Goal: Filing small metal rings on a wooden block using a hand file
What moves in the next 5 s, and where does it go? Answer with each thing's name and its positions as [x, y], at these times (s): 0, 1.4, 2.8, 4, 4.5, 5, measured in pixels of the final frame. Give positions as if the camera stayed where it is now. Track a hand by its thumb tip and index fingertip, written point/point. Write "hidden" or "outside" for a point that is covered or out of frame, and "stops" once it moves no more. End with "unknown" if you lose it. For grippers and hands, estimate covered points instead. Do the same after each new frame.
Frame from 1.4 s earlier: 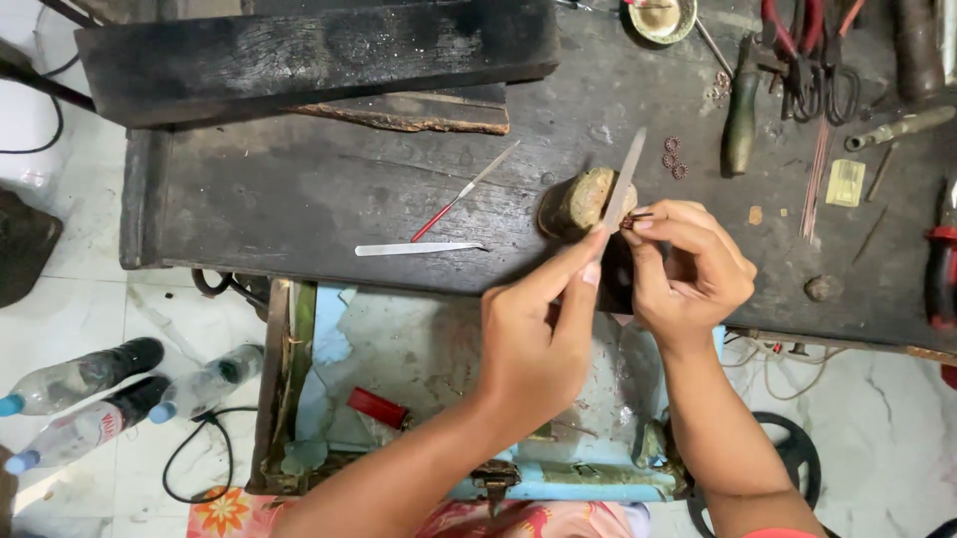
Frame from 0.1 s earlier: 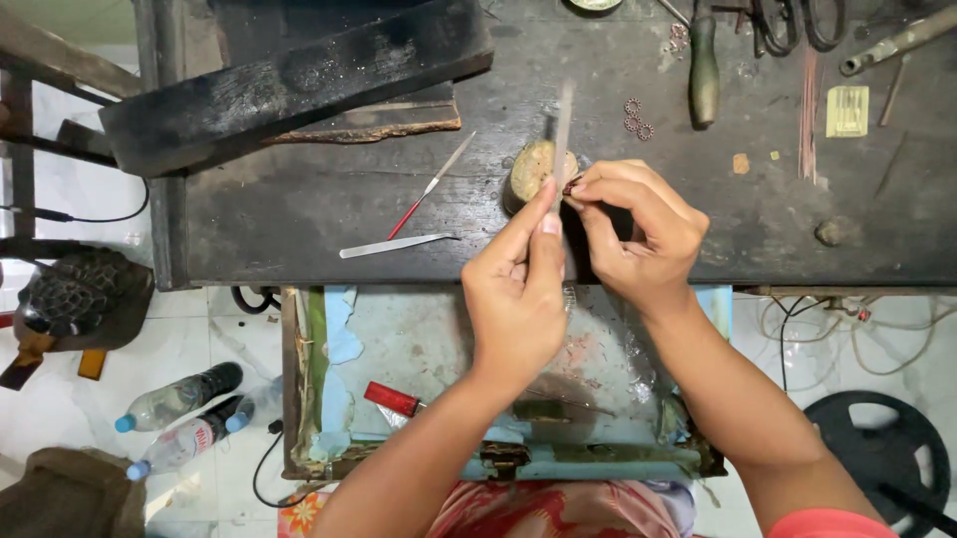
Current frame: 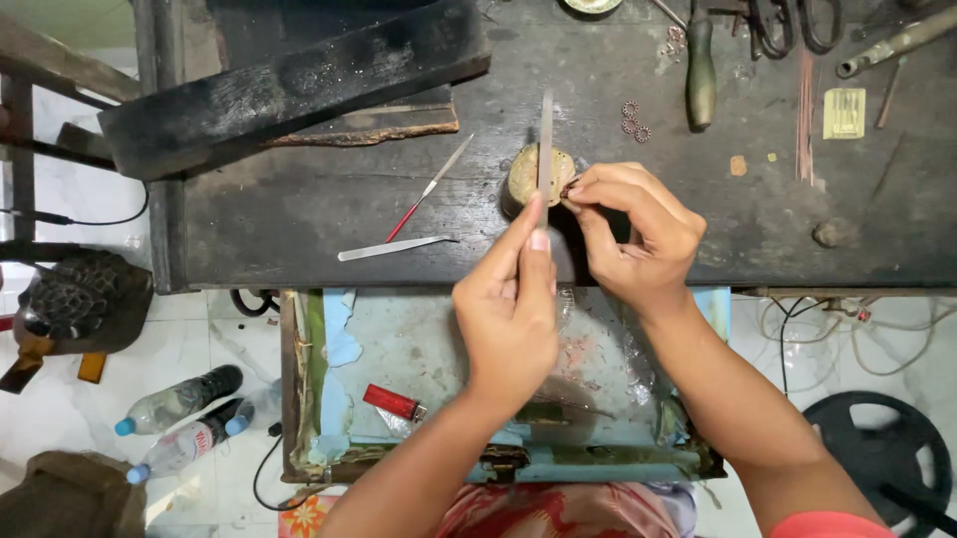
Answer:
flat metal hand file: [544, 157] [552, 171] [525, 206] [538, 209] [545, 206] [532, 215]
small copper ring piece: [568, 190] [567, 193] [571, 304] [578, 312] [578, 311] [572, 304]
left hand: [540, 242]/[541, 197] [538, 247]/[542, 205] [555, 307]/[545, 289] [559, 320]/[556, 301] [565, 311]/[572, 298] [557, 306]/[565, 294]
right hand: [572, 189]/[572, 198] [571, 189]/[572, 200] [581, 309]/[590, 301] [584, 321]/[592, 306] [577, 325]/[589, 309] [571, 316]/[583, 305]

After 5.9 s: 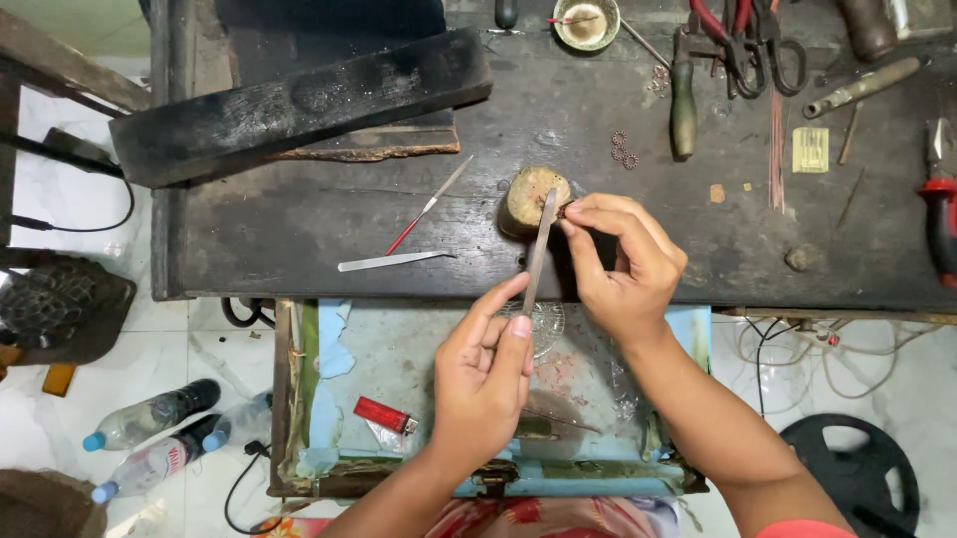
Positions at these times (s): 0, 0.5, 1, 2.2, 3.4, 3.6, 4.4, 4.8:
flat metal hand file: [538, 251] [556, 197] [548, 221] [556, 182] [555, 177] [530, 212] [555, 175] [546, 227]
left hand: [522, 322]/[528, 278] [536, 262]/[546, 223] [527, 293]/[538, 251] [538, 243]/[551, 204] [537, 243]/[547, 207] [511, 291]/[516, 249] [538, 241]/[548, 203] [528, 295]/[536, 255]

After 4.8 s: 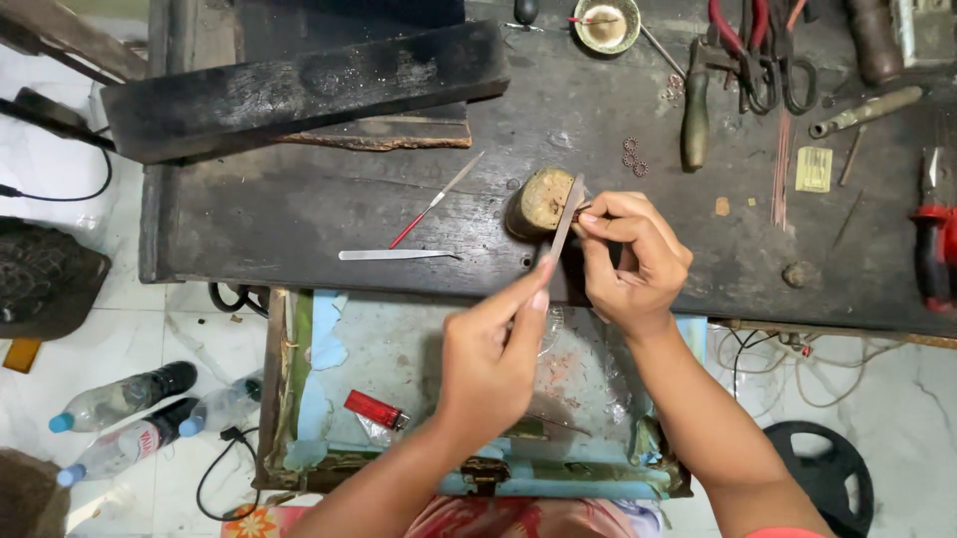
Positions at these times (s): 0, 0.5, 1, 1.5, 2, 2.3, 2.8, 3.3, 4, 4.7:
flat metal hand file: [562, 232] [559, 239] [556, 244] [559, 242] [552, 237] [578, 179] [572, 189] [555, 224] [567, 212] [572, 202]
left hand: [540, 300]/[549, 259] [538, 309]/[552, 269] [534, 322]/[546, 285] [535, 316]/[546, 277] [525, 311]/[540, 269] [551, 251]/[564, 215] [542, 273]/[559, 235] [530, 290]/[552, 254] [548, 282]/[558, 247] [558, 283]/[564, 245]

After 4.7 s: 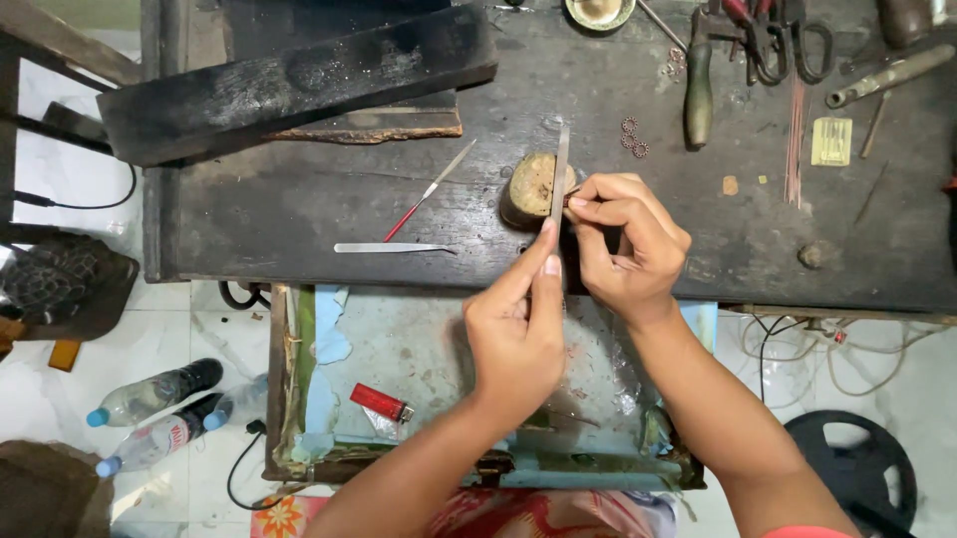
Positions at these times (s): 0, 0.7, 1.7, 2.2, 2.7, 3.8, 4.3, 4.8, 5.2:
flat metal hand file: [559, 187] [560, 183] [561, 184] [570, 163] [553, 153] [583, 211] [588, 220] [592, 222] [581, 213]
small copper ring piece: [568, 199] [569, 201] [570, 200] [570, 198] [574, 208] [603, 320] stops
left hand: [549, 271]/[553, 231] [552, 258]/[553, 222] [547, 254]/[552, 210] [546, 229]/[558, 189] [546, 230]/[540, 179] [582, 324]/[587, 305] [587, 331]/[589, 318] [584, 333]/[589, 318] [577, 321]/[584, 306]
right hand: [571, 196]/[574, 209] [573, 198]/[574, 210] [573, 197]/[573, 210] [573, 197]/[576, 207] [577, 206]/[584, 213] [608, 329]/[618, 318] [612, 328]/[611, 315] [606, 325]/[606, 312] [603, 327]/[620, 312]

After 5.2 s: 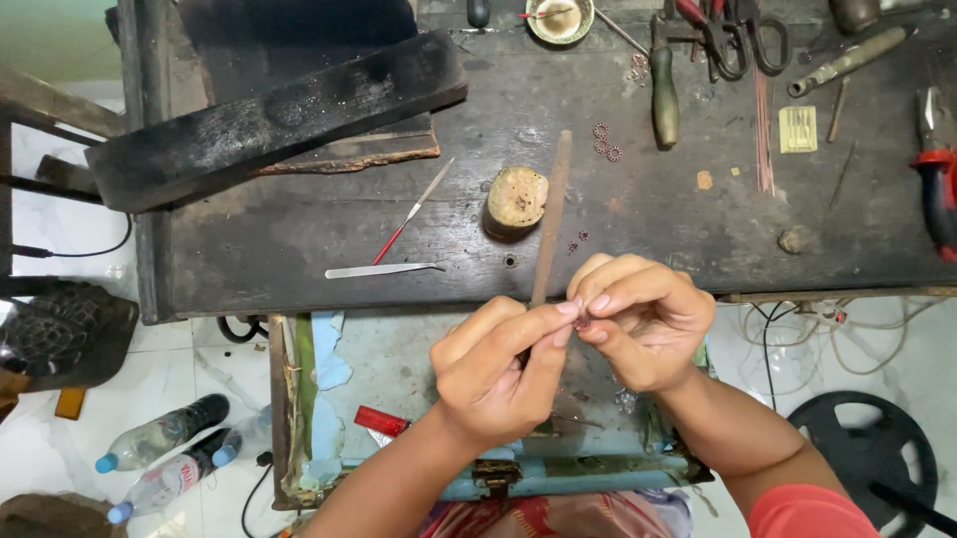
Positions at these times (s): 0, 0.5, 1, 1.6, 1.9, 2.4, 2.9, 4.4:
flat metal hand file: [552, 220] [548, 211] [505, 223] [518, 262] [533, 236] [530, 243] [524, 245] [526, 181]
small copper ring piece: [582, 317] [576, 314] [550, 222] [546, 211] stops
left hand: [558, 324]/[562, 309] [561, 307]/[575, 302] [503, 301]/[495, 255] [508, 333]/[510, 285] [525, 308]/[529, 270] [518, 322]/[523, 281] [511, 324]/[516, 282] [516, 253]/[521, 214]
right hand: [586, 328]/[601, 312] [570, 330]/[585, 312] [554, 228]/[558, 225] [552, 216]/[560, 221] [554, 214]/[559, 221] [549, 210]/[555, 217] stops

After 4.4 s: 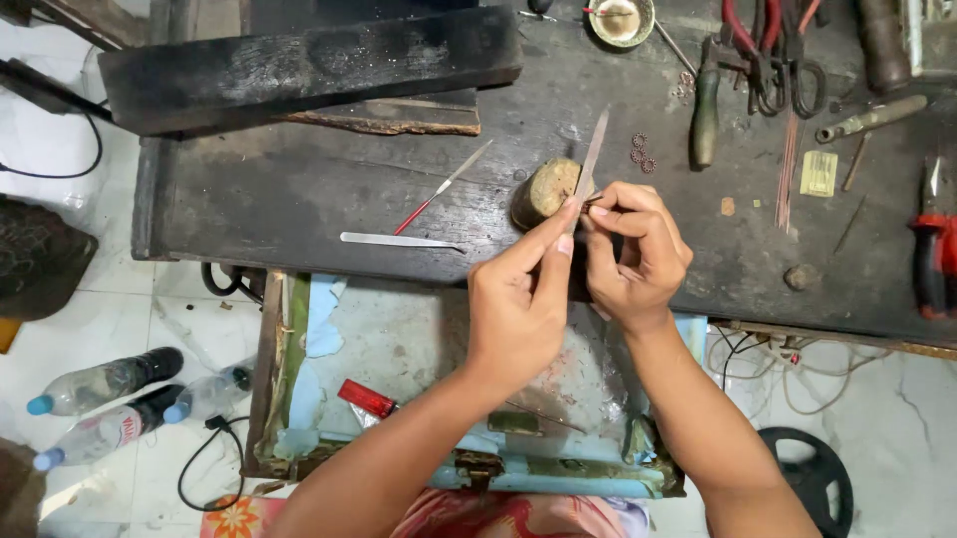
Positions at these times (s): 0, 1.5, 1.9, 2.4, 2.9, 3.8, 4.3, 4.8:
flat metal hand file: [586, 173] [577, 210] [558, 212] [553, 184] [590, 171] [588, 192] [581, 218] [577, 176]
left hand: [560, 245]/[575, 206] [559, 284]/[571, 246] [539, 295]/[550, 261] [536, 262]/[545, 222] [555, 282]/[565, 241] [564, 273]/[575, 234] [564, 299]/[565, 259] [564, 248]/[569, 210]

